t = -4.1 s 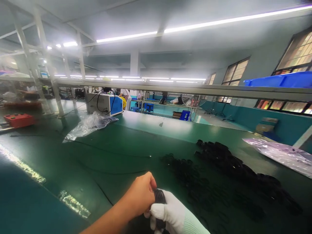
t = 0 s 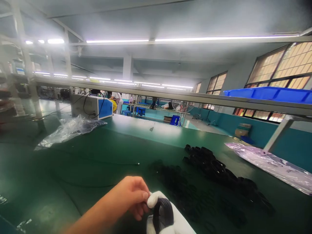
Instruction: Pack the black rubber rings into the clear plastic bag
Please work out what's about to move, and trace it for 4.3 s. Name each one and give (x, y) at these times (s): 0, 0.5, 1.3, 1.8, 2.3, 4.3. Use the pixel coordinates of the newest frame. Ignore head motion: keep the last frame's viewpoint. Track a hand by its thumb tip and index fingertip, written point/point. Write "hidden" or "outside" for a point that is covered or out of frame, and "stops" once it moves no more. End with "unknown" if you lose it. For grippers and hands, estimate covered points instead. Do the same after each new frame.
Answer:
black cable: (163, 215) (155, 209) (149, 207) (147, 206) (149, 211) hidden
black cable: (90, 187) (90, 187) (90, 187) (90, 187) (90, 187) (114, 173)
left hand: (150, 200)/(149, 201) (150, 199)/(157, 191) (151, 208)/(146, 210) (139, 199)/(149, 196) (142, 201)/(150, 185) (117, 174)/(117, 178)
right hand: (156, 209)/(152, 203) (158, 195)/(147, 200) (149, 218)/(144, 204) (149, 223)/(140, 200) (158, 202)/(139, 206) (197, 166)/(193, 159)

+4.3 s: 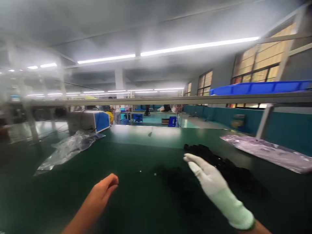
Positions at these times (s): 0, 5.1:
black cable: (116, 184) (155, 206)
left hand: (118, 184)/(118, 188) (141, 225)/outside
right hand: (188, 164)/(185, 157) (153, 192)/(148, 188)

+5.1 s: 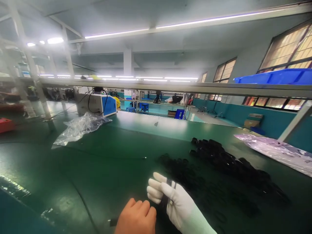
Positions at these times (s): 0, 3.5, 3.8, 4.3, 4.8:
black cable: (165, 197) (151, 207) (153, 212) (149, 215) (152, 214)
left hand: (147, 209)/(149, 219) (144, 202)/(155, 199) (144, 197)/(150, 187) (143, 203)/(145, 194) (145, 202)/(147, 194)

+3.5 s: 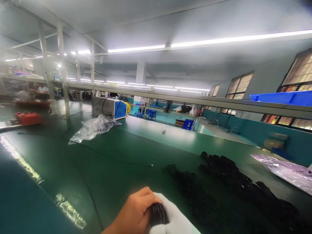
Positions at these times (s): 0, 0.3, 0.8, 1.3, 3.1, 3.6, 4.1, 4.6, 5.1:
black cable: (158, 215) (160, 220) (156, 222) (158, 222) (175, 207) (172, 203) (169, 206) (162, 209) (160, 208)
left hand: (151, 207)/(163, 208) (151, 203)/(158, 194) (149, 209)/(151, 201) (151, 209)/(153, 201) (174, 192)/(171, 191) (164, 200)/(157, 208) (147, 225)/(151, 227) (150, 227)/(162, 197) (150, 215)/(154, 219)

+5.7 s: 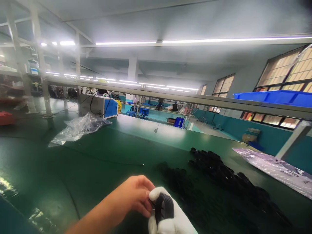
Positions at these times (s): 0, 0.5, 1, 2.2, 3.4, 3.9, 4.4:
black cable: (164, 209) (153, 205) (151, 206) (148, 204) (175, 184) hidden hidden
black cable: (95, 158) (95, 158) (95, 158) (95, 158) (95, 158) (95, 158) (130, 162)
left hand: (150, 195)/(153, 189) (149, 207)/(153, 195) (141, 194)/(153, 186) (141, 194)/(150, 187) (137, 189)/(138, 182) unknown
right hand: (158, 230)/(152, 199) (149, 214)/(146, 191) (156, 223)/(143, 197) (152, 213)/(141, 195) (173, 186)/(174, 177) (219, 159)/(224, 158) unknown

